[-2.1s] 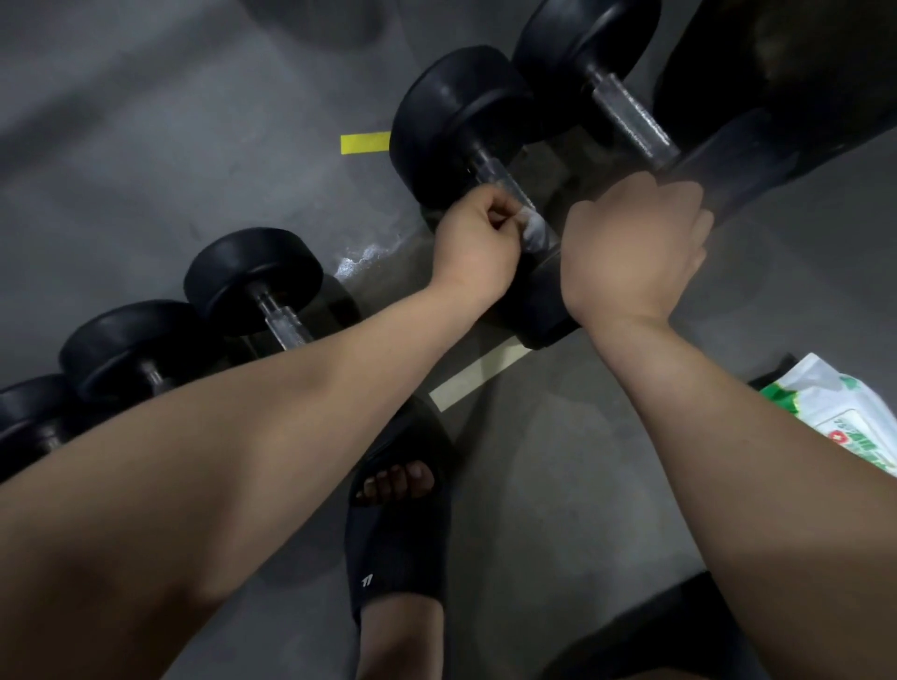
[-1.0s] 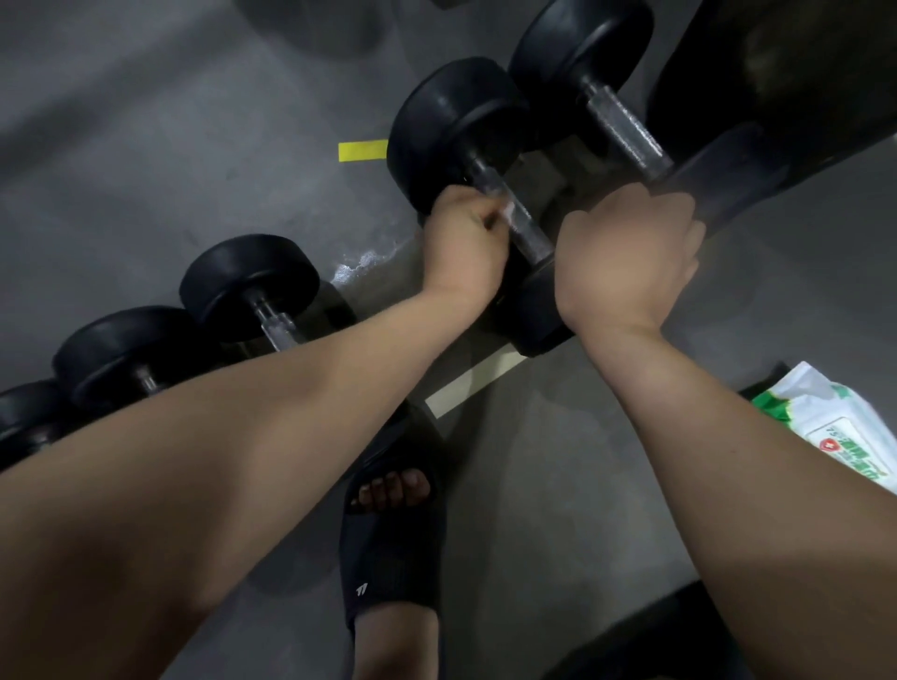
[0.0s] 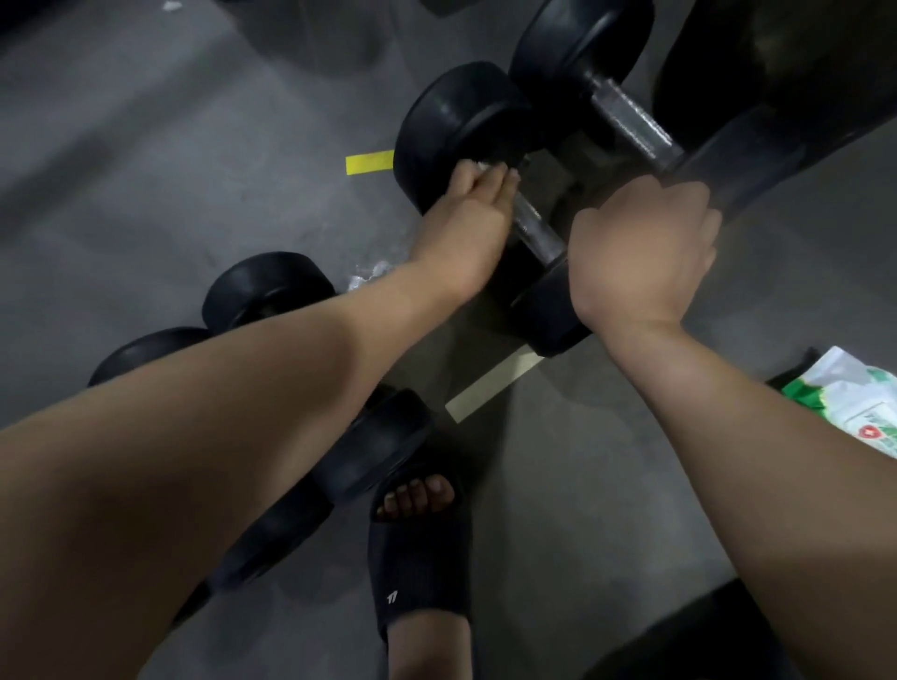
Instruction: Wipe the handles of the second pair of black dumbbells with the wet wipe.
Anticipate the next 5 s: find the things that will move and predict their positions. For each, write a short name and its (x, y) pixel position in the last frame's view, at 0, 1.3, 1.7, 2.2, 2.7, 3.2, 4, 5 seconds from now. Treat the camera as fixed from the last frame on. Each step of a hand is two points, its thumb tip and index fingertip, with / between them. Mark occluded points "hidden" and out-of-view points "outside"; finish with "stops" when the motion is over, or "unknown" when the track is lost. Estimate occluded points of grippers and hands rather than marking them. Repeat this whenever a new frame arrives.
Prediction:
white wet wipe: (485, 167) hidden hidden (546, 232) (506, 223) (497, 222) (537, 207) (532, 256)
left hand: (496, 211)/(518, 168) (508, 208)/(515, 199) (500, 203)/(524, 175) (516, 238)/(536, 223) (497, 231)/(506, 214) (496, 228)/(510, 217) (526, 224)/(517, 217) (530, 264)/(535, 259)

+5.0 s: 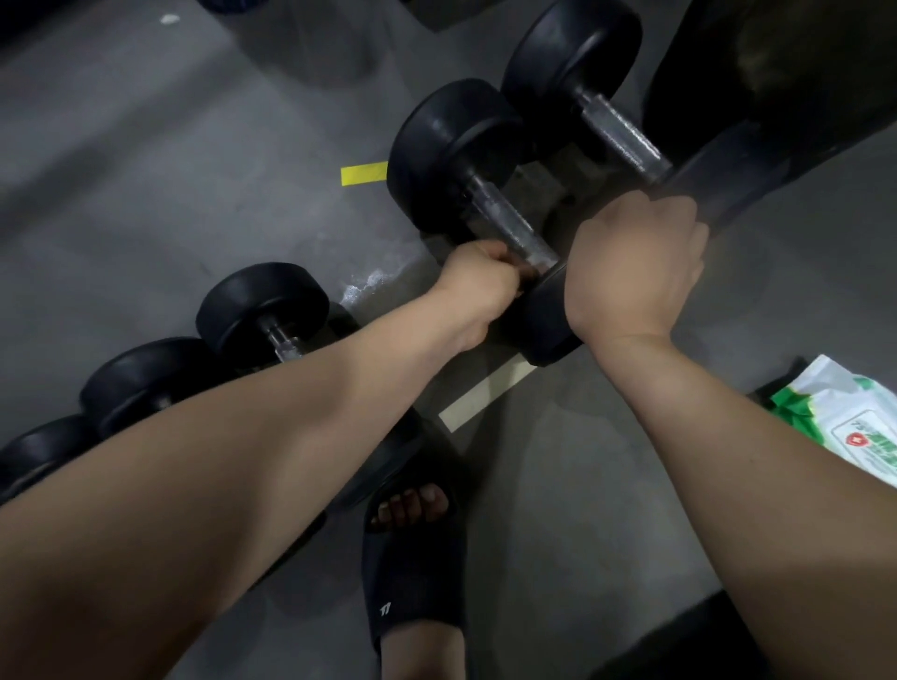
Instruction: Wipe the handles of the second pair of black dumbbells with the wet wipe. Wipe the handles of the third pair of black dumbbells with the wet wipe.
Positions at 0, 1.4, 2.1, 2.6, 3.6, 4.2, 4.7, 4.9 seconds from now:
white wet wipe: (524, 266) (497, 245) hidden hidden (557, 146) (498, 194) (490, 187) (497, 196)
left hand: (522, 274)/(527, 269) (487, 226)/(476, 240) unknown
right hand: (607, 225)/(597, 235) (577, 208)/(575, 228) unknown

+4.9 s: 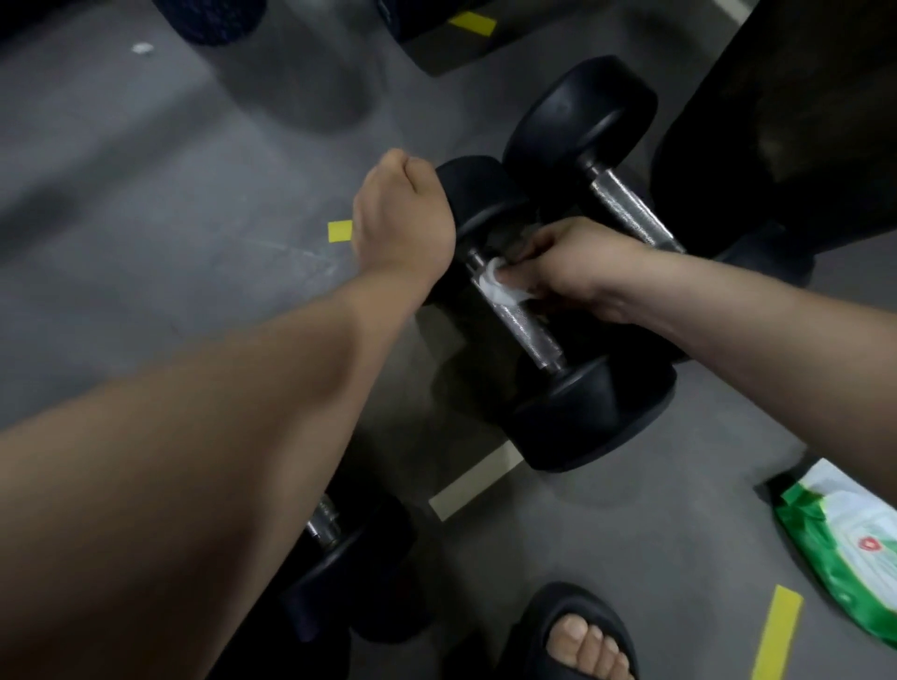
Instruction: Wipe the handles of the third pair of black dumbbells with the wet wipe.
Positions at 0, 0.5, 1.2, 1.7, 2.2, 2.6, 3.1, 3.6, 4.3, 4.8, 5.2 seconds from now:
white wet wipe: (499, 283) (501, 281) (508, 293) (523, 311) (497, 293) (513, 301) (508, 300) (529, 335) (558, 347) (526, 318) (549, 355)
right hand: (488, 276)/(510, 272) (496, 275)/(499, 280) (494, 288)/(512, 284) (506, 306)/(533, 295) (479, 278)/(498, 271) (501, 293)/(533, 290) (482, 288)/(515, 283) (510, 332)/(554, 316) (565, 357)/(583, 338) (509, 306)/(538, 308) (553, 365)/(576, 345)

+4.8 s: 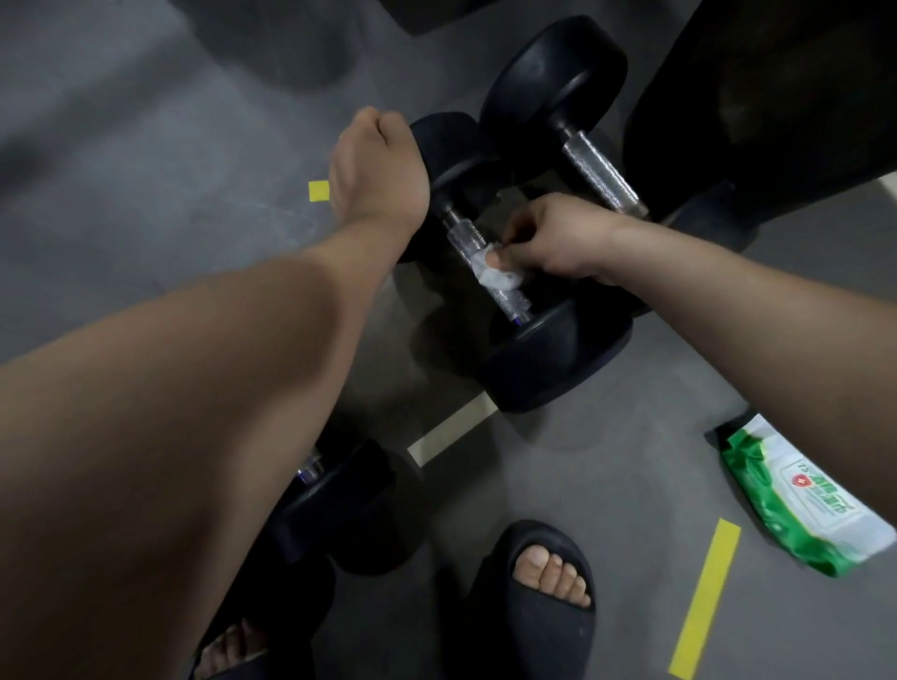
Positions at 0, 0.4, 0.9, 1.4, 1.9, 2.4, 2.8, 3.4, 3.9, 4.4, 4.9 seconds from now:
white wet wipe: (498, 272) (519, 306) (521, 301) (481, 248) (479, 249) (466, 235) (504, 283) (455, 237) (523, 296) (490, 275) (490, 266)
left hand: (373, 121)/(385, 154) (373, 119)/(387, 148) (375, 119)/(390, 151) (375, 117)/(387, 149) (376, 116)/(389, 150) (377, 124)/(389, 153) (391, 170)/(381, 153) (389, 165)/(395, 164) (386, 164)/(394, 166) (389, 161)/(396, 167) (378, 196)/(350, 199)
right hand: (481, 260)/(509, 263) (521, 315)/(543, 297) (521, 312)/(540, 290) (467, 234)/(477, 233) (467, 229)/(477, 231) (456, 222)/(462, 246) (490, 273)/(525, 277) (437, 221)/(457, 227) (501, 296)/(542, 299) (447, 265)/(484, 263) (516, 275)/(501, 263)

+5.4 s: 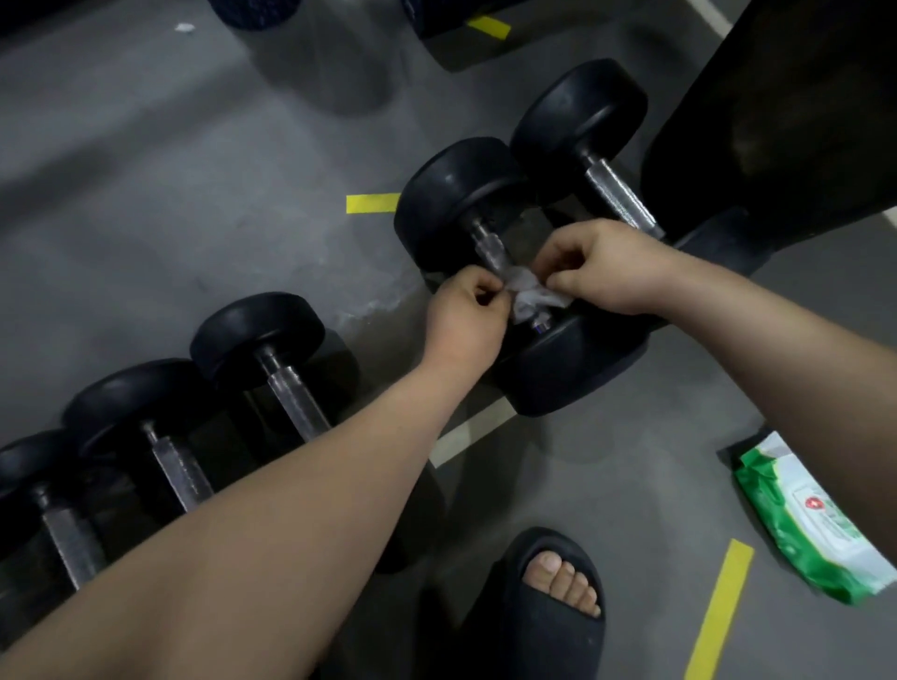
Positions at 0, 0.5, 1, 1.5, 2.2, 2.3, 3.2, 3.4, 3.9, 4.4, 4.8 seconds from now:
white wet wipe: (533, 294) (535, 288) (512, 284) (483, 287) (529, 309) (529, 308) (521, 311) (518, 273) (549, 318) (536, 321) (535, 304)
left hand: (506, 290)/(502, 287) (524, 292)/(511, 298) (504, 272)/(506, 264) (461, 282)/(462, 273) (516, 314)/(529, 298) (516, 306)/(527, 291) (516, 299)/(524, 283) (493, 264)/(513, 251) (517, 325)/(532, 321) (522, 334)/(531, 324) (536, 303)/(531, 313)
right hand: (550, 281)/(534, 275) (582, 270)/(560, 272) (527, 298)/(528, 284) (544, 292)/(533, 294) (573, 265)/(556, 274) (573, 266)/(554, 275) (597, 284)/(570, 286) stops

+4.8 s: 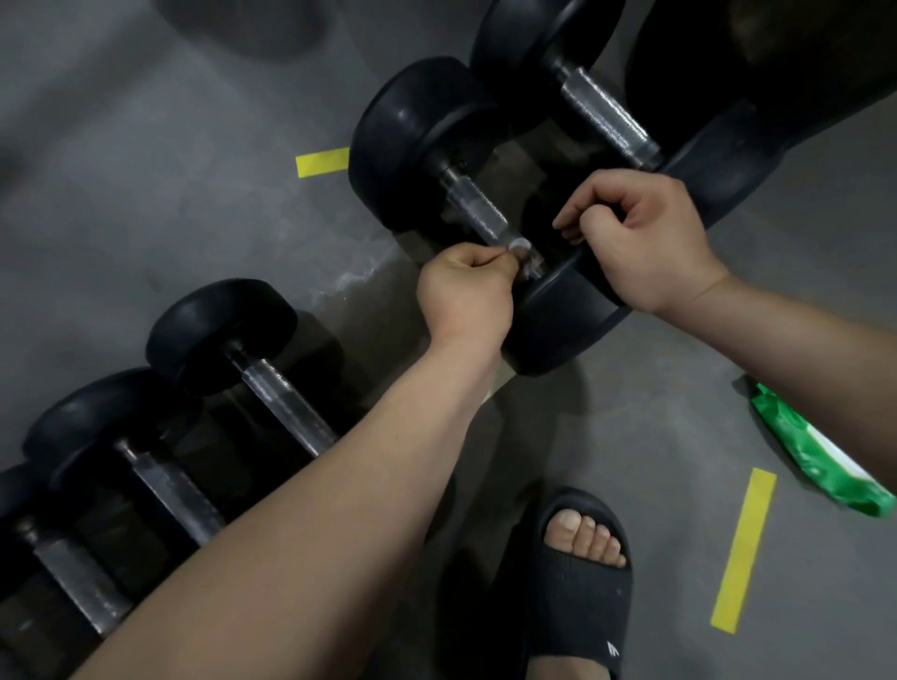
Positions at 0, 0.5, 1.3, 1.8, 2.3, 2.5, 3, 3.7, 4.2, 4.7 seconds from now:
white wet wipe: (521, 252) (517, 243) (489, 221) (453, 186) (500, 259) (511, 261) (520, 250) (524, 272) (508, 270) (477, 201)
left hand: (523, 251)/(519, 263) (517, 240)/(504, 255) (497, 210)/(494, 226) (458, 172)/(459, 185) (505, 254)/(501, 261) (523, 263)/(497, 265) (552, 252)/(529, 272) (522, 277)/(506, 287) (505, 270)/(500, 266) (467, 171)/(461, 194)
right hand: (593, 217)/(560, 225) (593, 216)/(559, 225) (594, 217)/(559, 226) (592, 218)/(558, 226) (596, 219)/(560, 227) (596, 217)/(560, 225) (595, 216)/(562, 226) (596, 218)/(560, 227) (581, 236)/(562, 239) (583, 240)/(571, 249)

